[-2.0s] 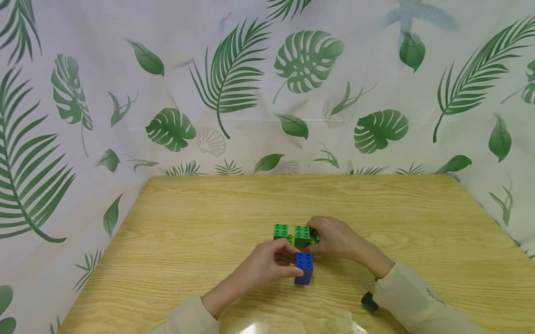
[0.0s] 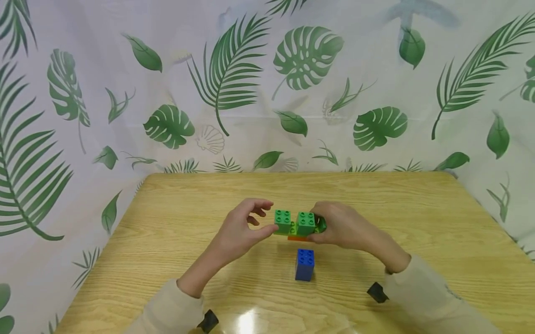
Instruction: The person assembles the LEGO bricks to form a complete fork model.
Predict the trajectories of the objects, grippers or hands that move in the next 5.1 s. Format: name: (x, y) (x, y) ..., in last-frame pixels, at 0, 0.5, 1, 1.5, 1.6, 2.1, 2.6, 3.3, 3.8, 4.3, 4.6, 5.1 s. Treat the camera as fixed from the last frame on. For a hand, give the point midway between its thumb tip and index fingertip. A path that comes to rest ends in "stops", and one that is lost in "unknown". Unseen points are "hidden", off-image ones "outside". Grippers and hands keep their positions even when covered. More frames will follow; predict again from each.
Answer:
green and orange LEGO fork head: (305, 226) (305, 227) (307, 231) (306, 238) (306, 240) (307, 243) stops
left hand: (283, 212) (297, 219) (300, 226) (303, 235) (302, 239) stops
right hand: (314, 227) (315, 227) (317, 232) (317, 238) (317, 240) stops

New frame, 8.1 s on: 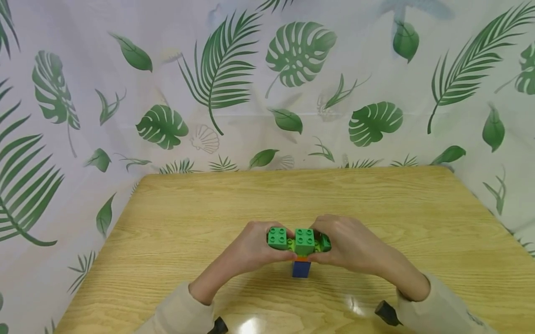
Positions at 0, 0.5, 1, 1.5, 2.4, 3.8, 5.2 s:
left hand: (301, 242) (302, 243) (303, 244) (303, 245) (302, 243) (302, 246) (286, 230)
right hand: (315, 243) (315, 244) (317, 246) (316, 246) (316, 244) (316, 249) (334, 237)

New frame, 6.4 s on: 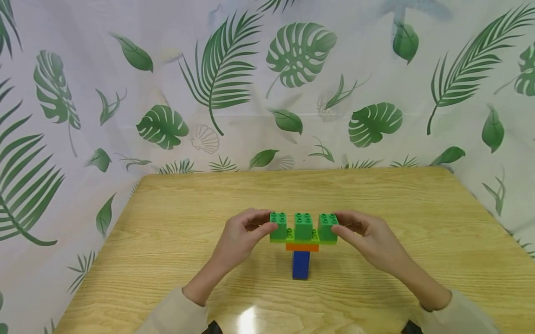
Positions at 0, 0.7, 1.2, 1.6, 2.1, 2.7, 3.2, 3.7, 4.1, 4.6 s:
blue LEGO brick stack: (301, 264) (295, 250) (290, 241) stops
green and orange LEGO fork head: (303, 233) (296, 215) (290, 207) (288, 204) (286, 205) (285, 207) (285, 209) stops
left hand: (283, 215) (279, 197) (276, 189) (274, 188) (272, 192) (272, 195) (273, 199) (273, 202) (265, 195) (253, 189)
right hand: (334, 218) (328, 199) (320, 190) (315, 191) (311, 194) (310, 196) (310, 197) (309, 199) (312, 195) (318, 192)

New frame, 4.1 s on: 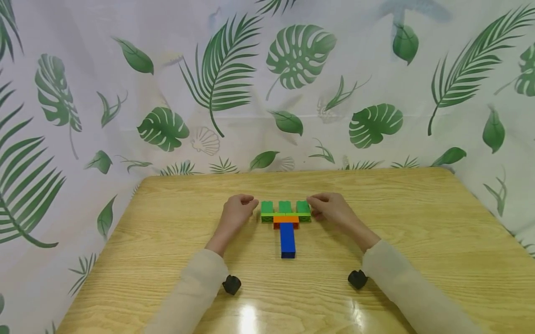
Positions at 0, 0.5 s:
left hand: (265, 197) (253, 191)

